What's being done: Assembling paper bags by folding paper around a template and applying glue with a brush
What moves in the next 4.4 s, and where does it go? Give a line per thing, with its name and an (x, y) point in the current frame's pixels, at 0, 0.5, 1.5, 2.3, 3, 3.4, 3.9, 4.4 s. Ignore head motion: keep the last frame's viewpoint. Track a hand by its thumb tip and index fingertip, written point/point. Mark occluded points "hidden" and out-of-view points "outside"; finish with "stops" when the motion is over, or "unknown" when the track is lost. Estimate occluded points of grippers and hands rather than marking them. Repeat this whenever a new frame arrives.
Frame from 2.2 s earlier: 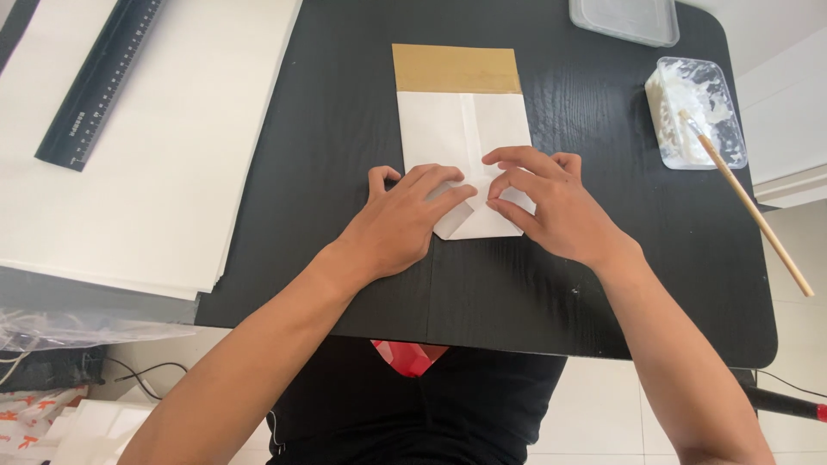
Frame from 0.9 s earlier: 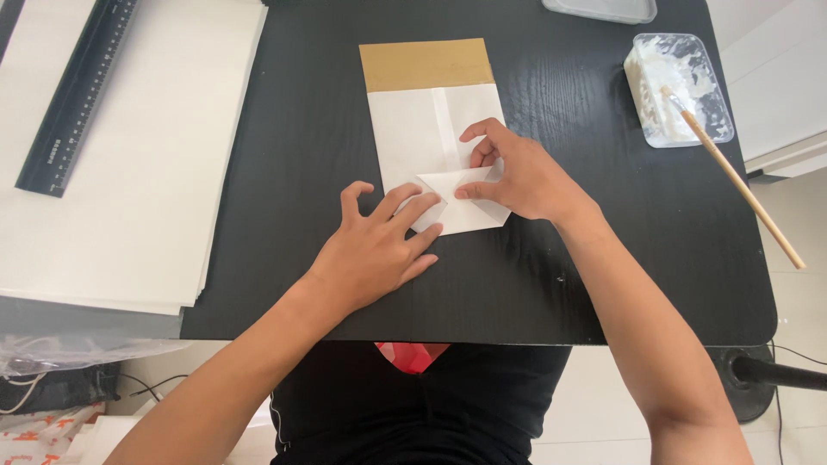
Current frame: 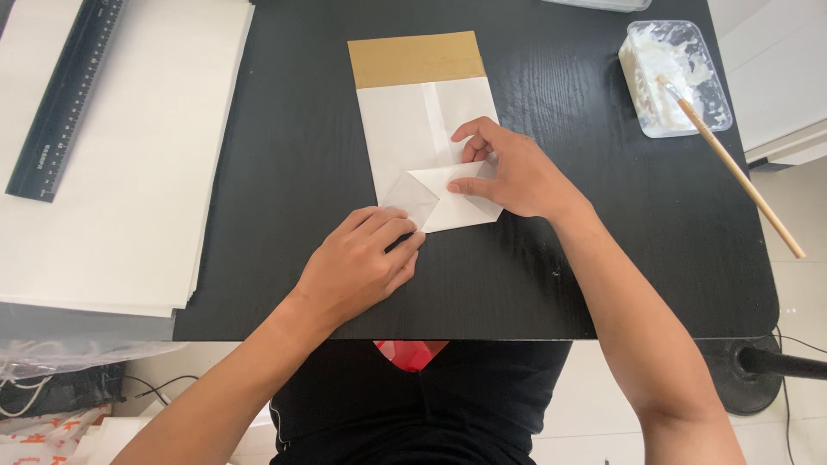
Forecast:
brown cardboard template: (416, 63) (416, 63) (419, 63) (419, 62) (438, 83) (440, 87) (442, 93) (445, 92)
white folded paper bag: (430, 154) (430, 154) (436, 153) (434, 152) (440, 177) (442, 181) stops
left hand: (418, 251)/(417, 241) (416, 248)/(418, 238) (420, 217)/(440, 210) (450, 202)/(449, 144) (411, 239)/(416, 212) (390, 267)/(410, 259) (414, 251)/(423, 221) (422, 273)/(421, 255)
right hand: (457, 188)/(456, 144) (458, 187)/(457, 163) (438, 293)/(451, 233) (457, 200)/(453, 153) (493, 237)/(486, 215) (491, 228)/(489, 206) (481, 243)/(469, 233) (471, 278)/(461, 266)

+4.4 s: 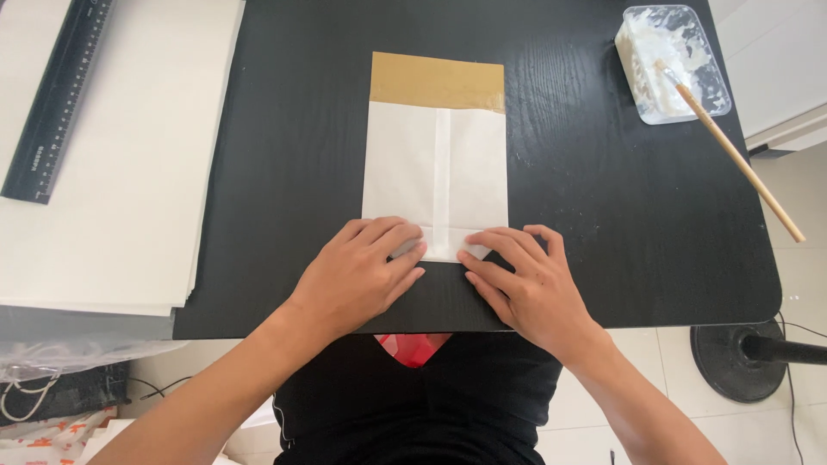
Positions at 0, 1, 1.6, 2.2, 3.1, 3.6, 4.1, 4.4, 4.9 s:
brown cardboard template: (438, 85) (432, 90) (434, 91) (433, 91) (416, 184) (252, 350) (234, 351) (237, 337) (224, 308)
white folded paper bag: (435, 181) (434, 187) (435, 186) (437, 189) (437, 304) (351, 411) (369, 372) (391, 349) (388, 314)
left hand: (420, 268)/(419, 251) (417, 221)/(427, 211) (417, 218)/(428, 210) (424, 287)/(426, 255) (394, 389)/(389, 388) (220, 331)/(204, 345) (191, 325)/(183, 339) (197, 312)/(198, 328) (167, 294)/(183, 310)
right hand: (469, 272)/(459, 261) (448, 234)/(444, 205) (447, 234)/(437, 193) (475, 270)/(468, 267) (475, 380)/(451, 400) (443, 435)/(436, 420) (503, 365)/(494, 358) (562, 383)/(530, 314) (478, 333)/(470, 312)

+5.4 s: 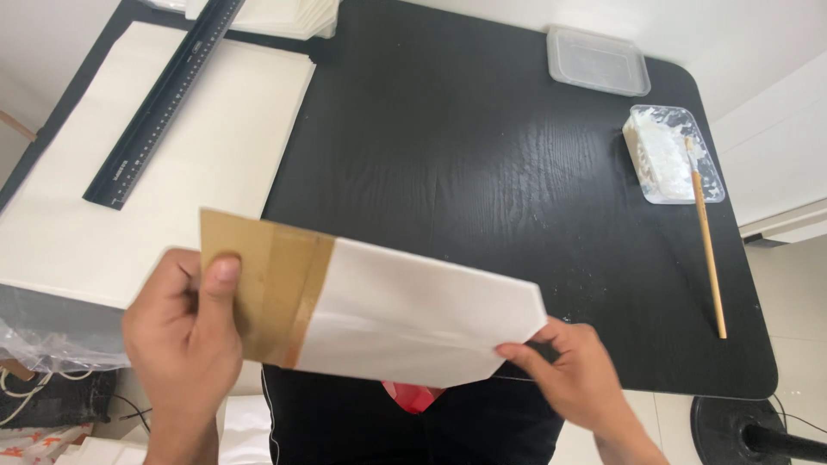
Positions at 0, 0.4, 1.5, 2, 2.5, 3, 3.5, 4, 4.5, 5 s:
brown cardboard template: (271, 291) (376, 235) (431, 250) stops
white folded paper bag: (420, 314) (660, 179) hidden outside stops
black ruler: (171, 90) (171, 90) (72, 32) (91, 30) (132, 35) (157, 36) (164, 52) (168, 54) (172, 55) (177, 56)
left hand: (223, 257)/(225, 294) (277, 205)/(281, 180) (113, 62)/(66, 21) (139, 67)/(100, 29) (169, 83)/(138, 44) (180, 100)/(155, 64) (187, 102)/(159, 67) (186, 100)/(159, 68) (186, 99)/(161, 70) (189, 103)/(166, 72)
right hand: (503, 350)/(501, 338) (723, 234)/(740, 245) unknown

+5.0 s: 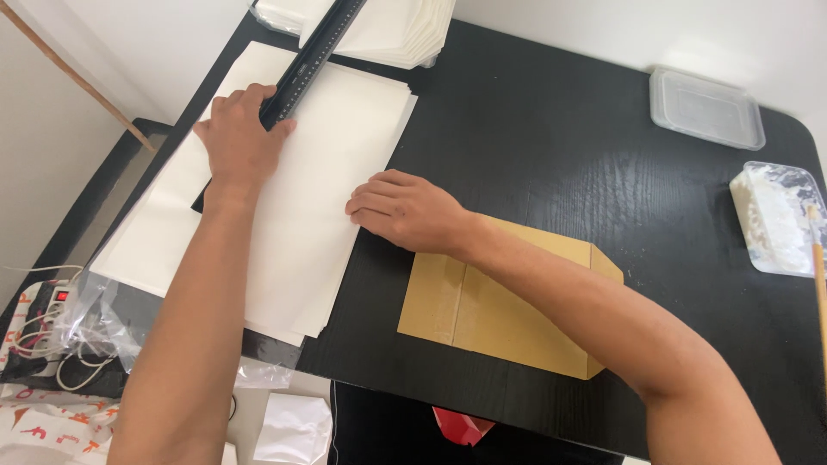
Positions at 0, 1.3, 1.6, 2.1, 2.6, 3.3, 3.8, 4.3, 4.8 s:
brown cardboard template: (508, 292) (642, 359) (678, 393) (673, 424) (604, 241) (568, 240) (569, 239) (583, 236) (566, 230)
white paper sheet: (267, 189) (480, 226) (495, 236) (528, 260) (567, 285) (638, 303) (638, 303) (556, 272) (562, 273)
left hand: (290, 124)/(274, 94) (490, 238)/(481, 211) (518, 246)/(508, 224) (533, 271)/(537, 253) (541, 224)/(552, 222) (711, 310)/(636, 308) (666, 398)/(617, 378) (517, 234)/(515, 217) (501, 230)/(508, 217)
right hand: (357, 213)/(358, 215) (642, 332)/(665, 294) (693, 370)/(719, 326) (675, 383)/(717, 365) (692, 228)/(689, 212) (642, 234)/(655, 211) (645, 233)/(656, 213) (665, 232)/(677, 210) (634, 238)/(649, 208)

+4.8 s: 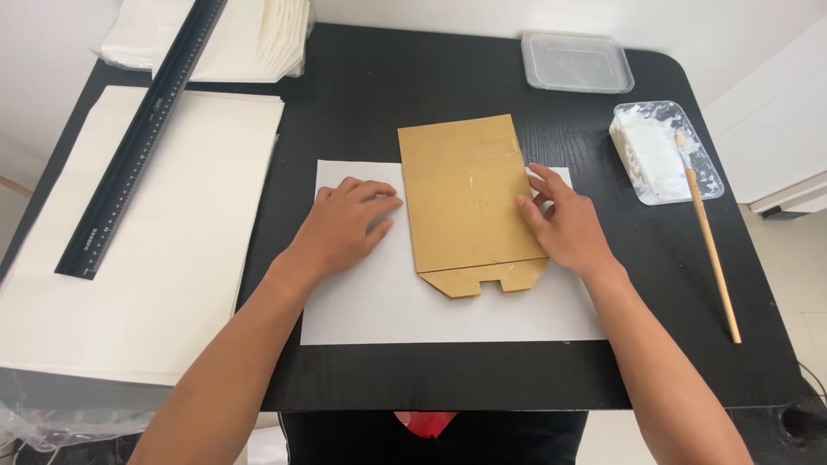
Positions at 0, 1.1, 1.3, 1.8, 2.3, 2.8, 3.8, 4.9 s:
brown cardboard template: (469, 205) (462, 207) (458, 207) (453, 203) stops
left hand: (390, 222)/(399, 207) (392, 220)/(397, 198) (391, 219)/(394, 195) (387, 215)/(386, 190) (387, 221)/(391, 200) (389, 224)/(390, 198) stops
right hand: (521, 200)/(532, 168) (534, 218)/(525, 200) (525, 221)/(520, 201) (520, 228)/(516, 209) (521, 224)/(515, 204) (519, 225)/(515, 202) (520, 220)/(515, 200) (518, 227)/(513, 207)

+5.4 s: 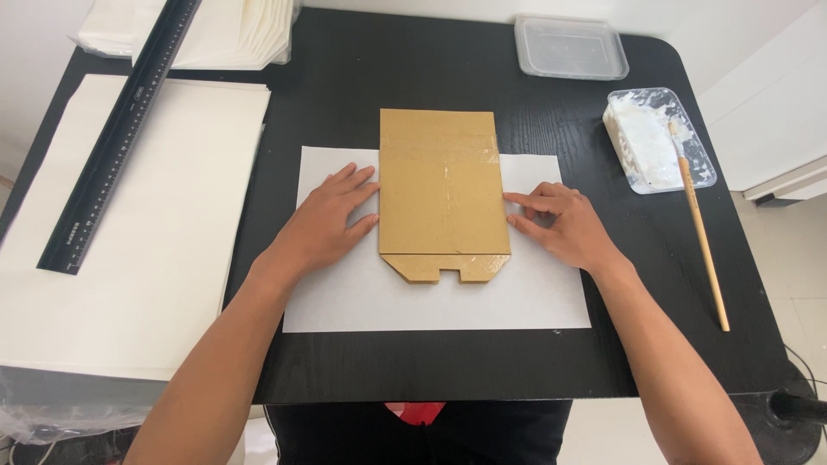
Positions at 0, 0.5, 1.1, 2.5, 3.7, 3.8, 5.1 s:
white paper sheet: (434, 239) (434, 239) (434, 239) (466, 247) (468, 241) (468, 242) (478, 243)
left hand: (380, 216)/(379, 185) (381, 215)/(379, 184) (369, 205)/(356, 171) (420, 180)/(397, 165) (431, 231)/(441, 209) (434, 237)/(442, 211) (431, 252)/(437, 214)
right hand: (510, 218)/(506, 198) (510, 219)/(506, 198) (510, 219)/(506, 193) (510, 217)/(507, 198) (504, 218)/(502, 194) (502, 217)/(501, 193) (528, 202)/(551, 145)

